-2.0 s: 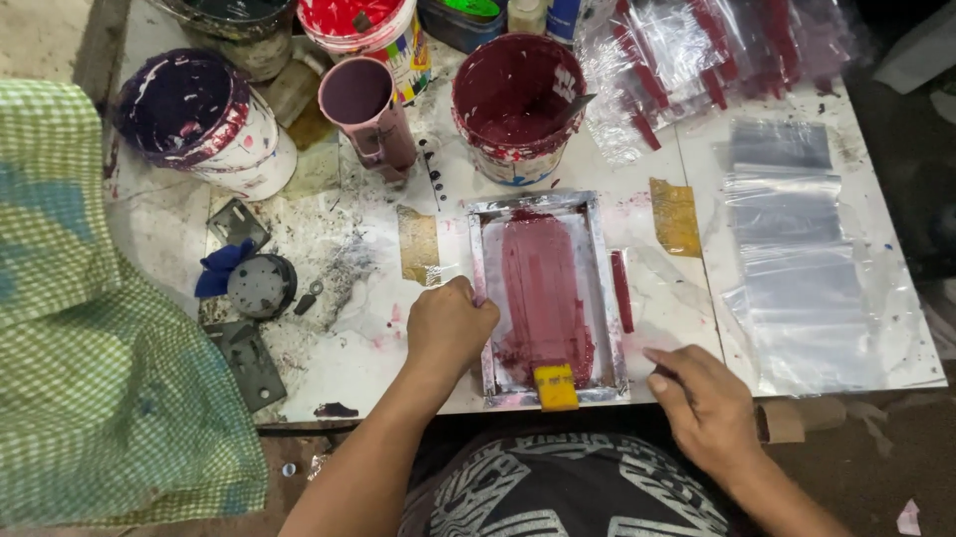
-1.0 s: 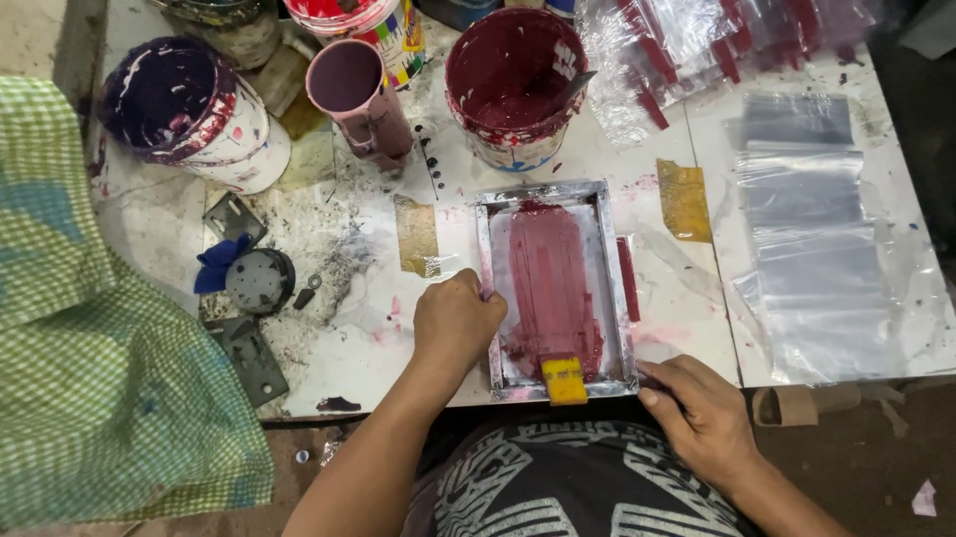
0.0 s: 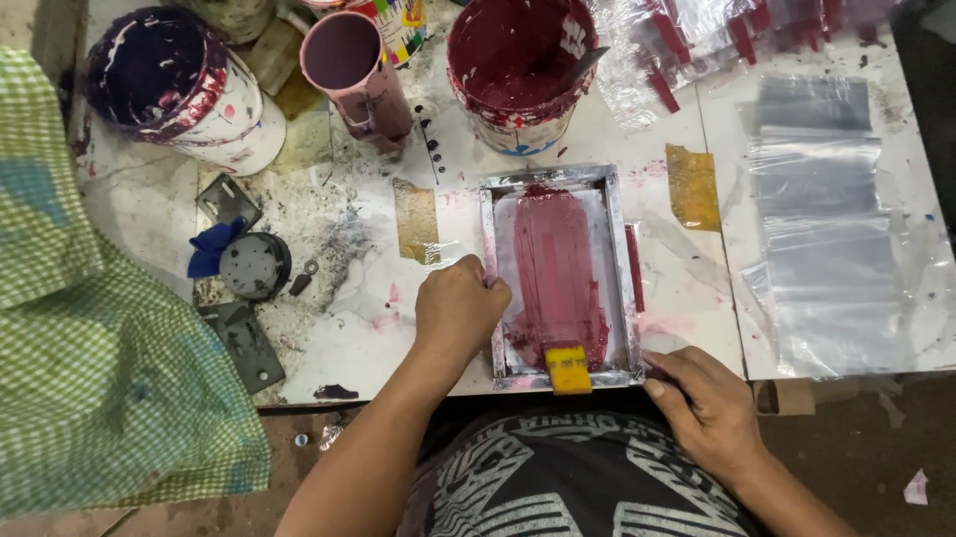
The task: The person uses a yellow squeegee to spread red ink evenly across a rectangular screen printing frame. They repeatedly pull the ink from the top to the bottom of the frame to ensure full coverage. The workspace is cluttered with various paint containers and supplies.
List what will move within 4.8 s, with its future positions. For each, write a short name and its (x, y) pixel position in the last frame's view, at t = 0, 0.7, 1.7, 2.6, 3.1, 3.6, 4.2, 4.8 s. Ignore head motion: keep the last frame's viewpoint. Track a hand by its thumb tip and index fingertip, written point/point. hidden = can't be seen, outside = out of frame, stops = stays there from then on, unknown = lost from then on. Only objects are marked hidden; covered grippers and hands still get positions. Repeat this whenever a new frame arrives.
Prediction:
left hand: (493, 287)/(479, 297) (492, 286)/(480, 296) (493, 286)/(481, 296) (493, 288)/(481, 298) (495, 287)/(480, 297) (497, 284)/(479, 301) (500, 284)/(480, 298) (533, 341)/(494, 277)

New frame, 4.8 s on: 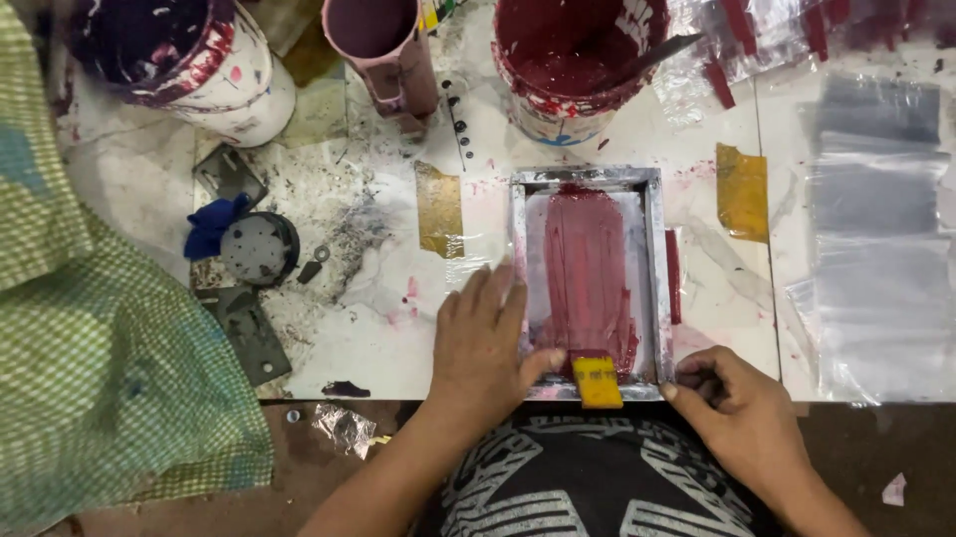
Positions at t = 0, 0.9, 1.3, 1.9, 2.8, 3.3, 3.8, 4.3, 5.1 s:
yellow squeegee: (596, 382) (588, 357) (604, 211) (577, 201) (593, 206) (588, 201) (590, 208) (586, 228) (590, 215)
left hand: (562, 351)/(522, 279) (557, 397)/(528, 298) (552, 407)/(525, 303) stops
right hand: (669, 390)/(682, 379) (607, 368)/(598, 360) (610, 225)/(614, 206) (585, 206)/(586, 207) (599, 222)/(602, 205) (601, 209)/(598, 201) (593, 216)/(595, 214) (589, 236)/(596, 236) (599, 226)/(598, 214)

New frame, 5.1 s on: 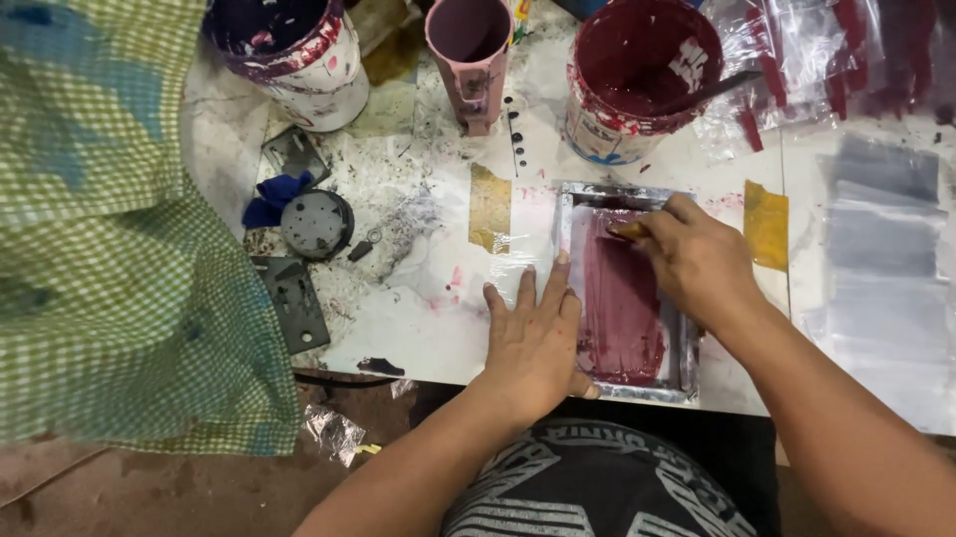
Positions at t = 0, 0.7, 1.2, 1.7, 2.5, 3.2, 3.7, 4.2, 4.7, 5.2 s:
yellow squeegee: (630, 230) (622, 294) (636, 244) (620, 234) (634, 262) (631, 299) (625, 238) (630, 345) (637, 329) (618, 277)
right hand: (640, 239)/(640, 228) (636, 300)/(632, 295) (650, 257)/(652, 248) (624, 239)/(628, 234) (640, 271)/(641, 260) (648, 310)/(651, 302) (628, 242)/(628, 236) (647, 369)/(633, 351) (650, 332)/(635, 320) (633, 280)/(624, 276)

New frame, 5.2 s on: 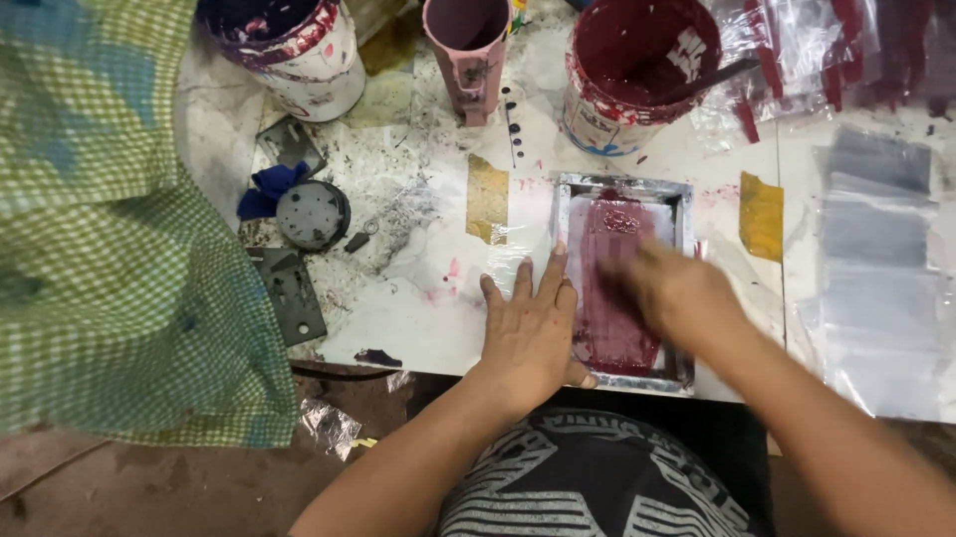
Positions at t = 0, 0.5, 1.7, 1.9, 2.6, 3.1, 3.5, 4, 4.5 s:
yellow squeegee: (617, 268) (617, 373) (622, 380) stops
left hand: (590, 386)/(565, 291) (597, 366)/(565, 288) (580, 266)/(552, 272) (579, 268)/(551, 279) (580, 272)/(550, 285) (571, 276)/(545, 284) (573, 274)/(548, 284) (570, 272)/(549, 287) (560, 274)/(543, 292)
right hand: (631, 272)/(622, 267) (630, 406)/(623, 366) (774, 329)/(782, 307) (771, 328)/(780, 308) (768, 326)/(772, 310) stops

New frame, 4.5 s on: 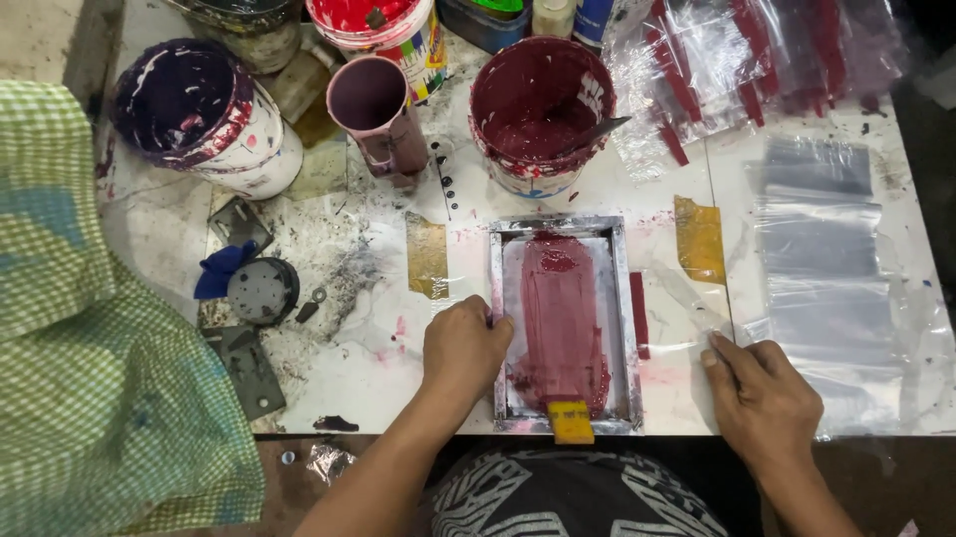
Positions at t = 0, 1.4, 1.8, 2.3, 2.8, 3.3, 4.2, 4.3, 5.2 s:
metal screen printing frame: (565, 324) (467, 327) (486, 326) (490, 319) stops
left hand: (501, 320)/(486, 340) (409, 334)/(404, 349) (425, 327)/(411, 348) (429, 322)/(417, 340) stops
right hand: (711, 351)/(716, 336) (723, 356)/(732, 330) (716, 353)/(722, 334) (717, 351)/(720, 334) (717, 348)/(721, 332) (719, 347)/(722, 333) (719, 352)/(729, 330) (720, 353)/(734, 328) (592, 440)/(585, 412)

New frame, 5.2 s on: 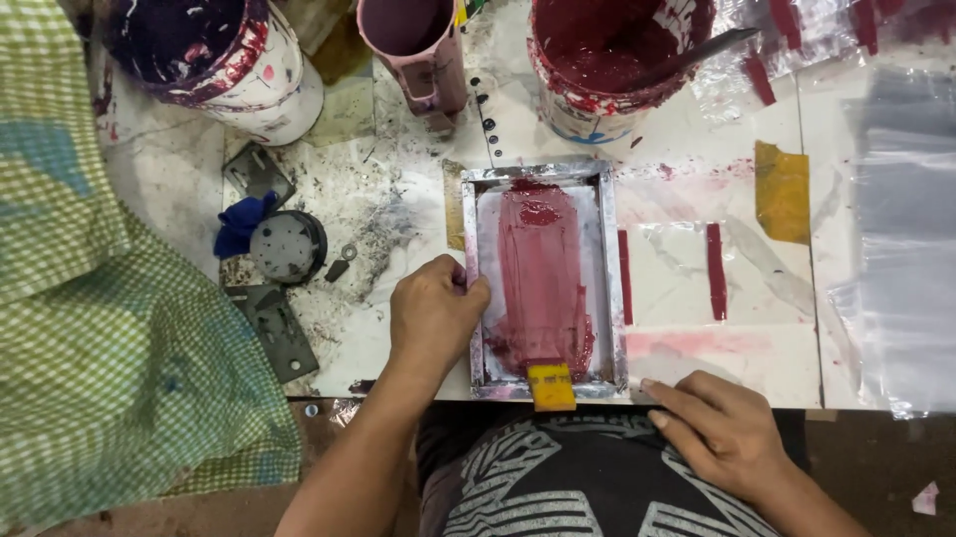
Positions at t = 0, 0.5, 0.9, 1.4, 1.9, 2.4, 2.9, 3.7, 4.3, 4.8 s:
right hand: (656, 412)/(650, 382) (650, 418)/(641, 389) (649, 419)/(637, 389) (646, 418)/(634, 389) (646, 419)/(634, 388) (644, 418)/(635, 388) (645, 418)/(635, 389) (630, 420)/(625, 372) (622, 410)/(617, 370) (626, 407)/(615, 369)

